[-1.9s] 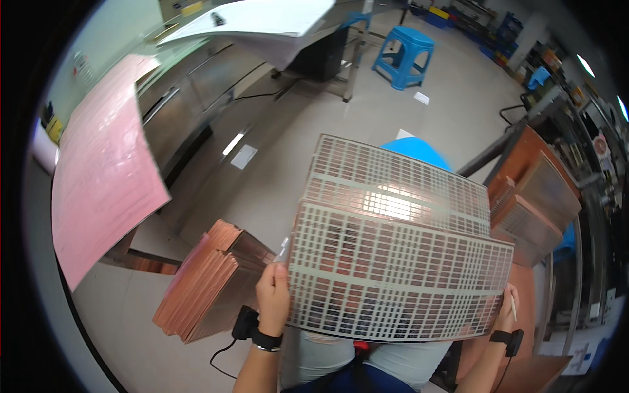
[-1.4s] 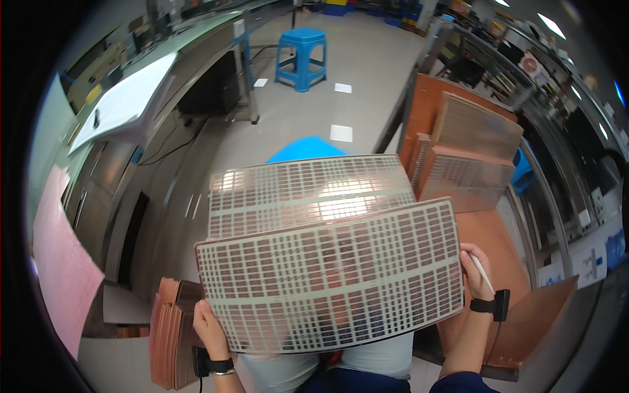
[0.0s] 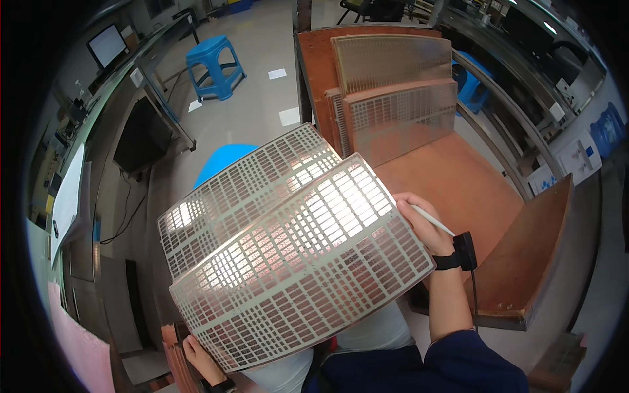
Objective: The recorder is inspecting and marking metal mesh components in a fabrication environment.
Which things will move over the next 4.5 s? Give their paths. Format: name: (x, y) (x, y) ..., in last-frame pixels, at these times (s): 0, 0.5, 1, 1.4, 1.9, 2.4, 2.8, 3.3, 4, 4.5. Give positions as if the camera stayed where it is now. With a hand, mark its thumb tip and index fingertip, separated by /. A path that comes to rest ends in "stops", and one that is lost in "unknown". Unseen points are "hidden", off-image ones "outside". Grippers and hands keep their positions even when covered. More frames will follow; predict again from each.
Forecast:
copper grid panel: (303, 267) (293, 299) (291, 280) (286, 282) (274, 288) (276, 282) (274, 285) (280, 279) (289, 259) (295, 244)
white pen-shaped tool: (431, 219) (468, 226) (457, 235) (449, 242) (440, 249) (436, 248) (435, 253) (441, 252) (431, 267) (436, 262)
left hand: (188, 336)/(198, 341) (166, 356)/(162, 348) (207, 347)/(210, 327) (212, 344)/(212, 328) (216, 346)/(211, 332) (217, 346)/(220, 337) (216, 346)/(218, 338) (215, 345)/(219, 338) (211, 347)/(217, 343) (199, 351)/(204, 340)
right hand: (402, 202)/(389, 204) (439, 178)/(429, 167) (406, 202)/(390, 200) (404, 196)/(390, 194) (429, 225)/(408, 218) (415, 226)/(403, 225) (414, 229)/(404, 227) (418, 231)/(407, 224) (404, 242)/(401, 218) (404, 235)/(394, 214)

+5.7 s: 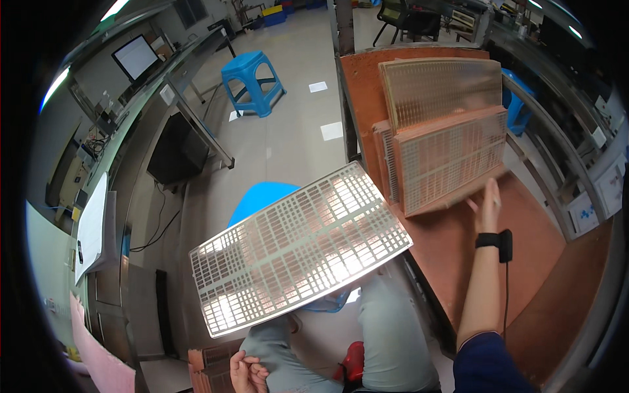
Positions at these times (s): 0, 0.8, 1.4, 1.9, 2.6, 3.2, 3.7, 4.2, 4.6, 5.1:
copper grid panel: (300, 246) (300, 246) (298, 247) (300, 256) (304, 298) (300, 297) (302, 294) stops
white pen-shaped tool: hidden (432, 231) (408, 266) (455, 263) (452, 351) (440, 356) (437, 355) (435, 357) (437, 358) (432, 362)
left hand: (240, 363)/(241, 350) (193, 343)/(198, 335) (205, 318)/(209, 316) (203, 341)/(201, 326) (186, 339)/(194, 331) (323, 319)/(320, 297) (327, 313)/(322, 290) unknown
right hand: (491, 180)/(492, 178) (422, 209)/(425, 195) (412, 246)/(409, 232) (438, 242)/(433, 229) (443, 329)/(438, 311) (412, 340)/(415, 336) (410, 337)/(415, 334) (410, 340)/(414, 337) (411, 341)/(415, 338) (407, 344)/(413, 341)

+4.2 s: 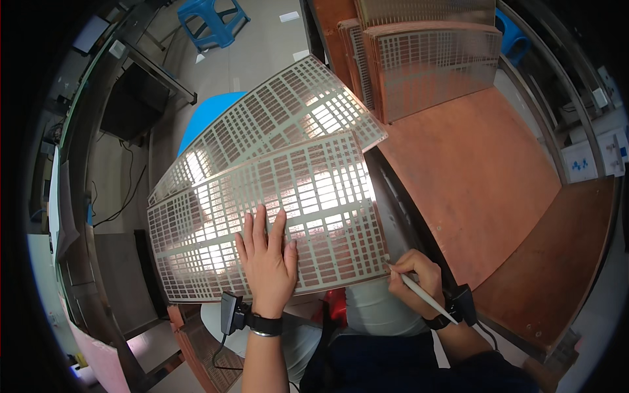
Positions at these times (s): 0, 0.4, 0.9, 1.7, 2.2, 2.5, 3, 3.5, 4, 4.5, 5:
copper grid panel: (266, 222) (267, 221) (268, 221) (268, 222) (267, 222) (266, 223) (269, 221) (256, 224) (257, 214) (272, 224) (280, 226)
white pen-shaped tool: (425, 296) (426, 297) (421, 302) (424, 296) (425, 298) (425, 296) (429, 292) (465, 273) (431, 200) (476, 178) (492, 178)
right hand: (393, 273)/(398, 269) (393, 274)/(399, 271) (389, 278)/(397, 274) (390, 277)/(398, 274) (390, 276)/(397, 273) (390, 276)/(397, 272) (392, 274)/(398, 271) (431, 241)/(427, 237) (401, 179)/(388, 178) (446, 161)/(434, 157) (461, 158)/(447, 156)

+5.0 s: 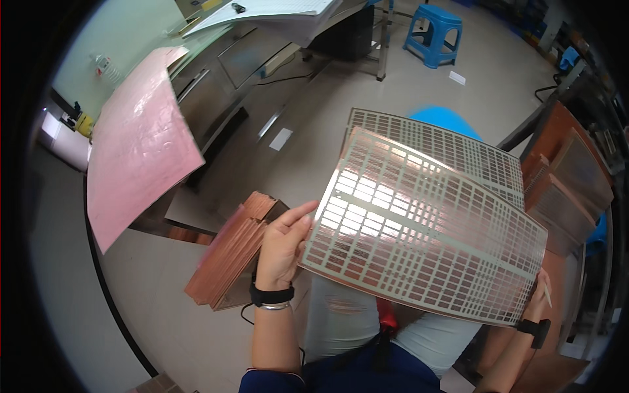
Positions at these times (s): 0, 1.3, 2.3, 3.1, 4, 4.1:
copper grid panel: (432, 229) (443, 249) (463, 258) (457, 225) (427, 260) (427, 259)
white pen-shaped tool: (547, 294) (545, 301) (552, 314) (562, 305) hidden hidden
left hand: (304, 216)/(312, 203) (305, 235)/(310, 228) (285, 222)/(289, 222) (295, 228)/(300, 222) (327, 252)/(335, 230) (327, 251)/(335, 230)
right hand: (542, 273)/(535, 268) (547, 275)/(539, 272) (553, 283)/(547, 277) (562, 277)/(561, 266) (528, 281)/(526, 270) (528, 283)/(527, 272)

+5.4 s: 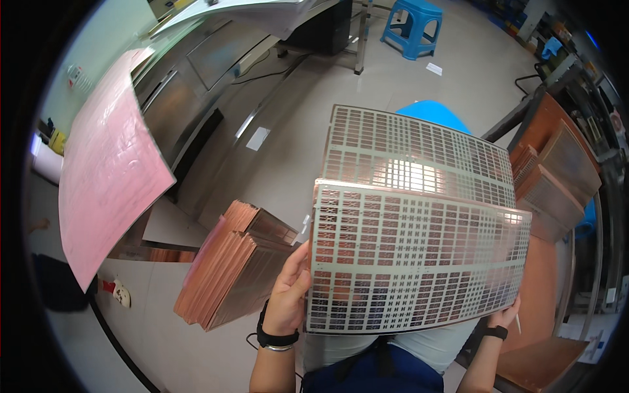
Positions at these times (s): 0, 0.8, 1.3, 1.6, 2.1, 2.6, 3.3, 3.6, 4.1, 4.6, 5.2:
copper grid panel: (423, 265) (428, 256) (446, 160) (460, 153) (470, 196) (464, 213) (456, 215) (439, 216) (438, 218) (439, 218) (453, 224)
white pen-shaped tool: (518, 322) (545, 318) (513, 317) (518, 329) (517, 334) (517, 334) (509, 285) (501, 280) (498, 282) (506, 311) (489, 334)
left hand: (308, 272)/(312, 243) (264, 239)/(279, 206) (423, 305)/(436, 248) (412, 277)/(404, 231) (391, 268)/(387, 232) (381, 264)/(380, 234) (394, 270)/(395, 246) (385, 267)/(386, 248) (385, 269)/(386, 249) (380, 268)/(384, 250) (365, 260)/(383, 245)
right hand: (516, 292)/(514, 280) (539, 291)/(530, 280) (512, 283)/(505, 266) (522, 297)/(514, 275) (511, 308)/(496, 298) (511, 314)/(498, 299) (501, 254)/(488, 241) (492, 253)/(485, 240) (490, 257)/(484, 244) (508, 282)/(504, 268) (474, 322)/(488, 300)

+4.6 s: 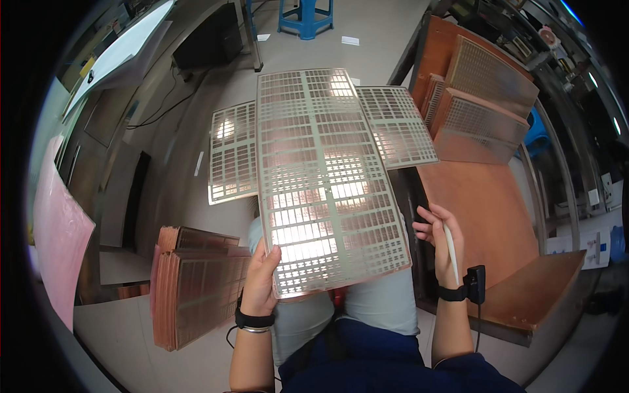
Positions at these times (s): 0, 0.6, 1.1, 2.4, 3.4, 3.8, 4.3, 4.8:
copper grid panel: (326, 179) (330, 179) (361, 102) (313, 167) (312, 172) (313, 172) (311, 172) hidden
white pen-shaped tool: (451, 253) (432, 284) (518, 200) (428, 300) (411, 293) stops
left hand: (277, 247)/(284, 228) (248, 243)/(268, 224) (187, 188)/(228, 124) (312, 268)/(317, 253) (347, 263)/(363, 259) stops
right hand: (440, 219)/(432, 206) (410, 274)/(414, 247) (507, 128)/(511, 119) (411, 270)/(407, 259) (378, 274)/(383, 269) stops

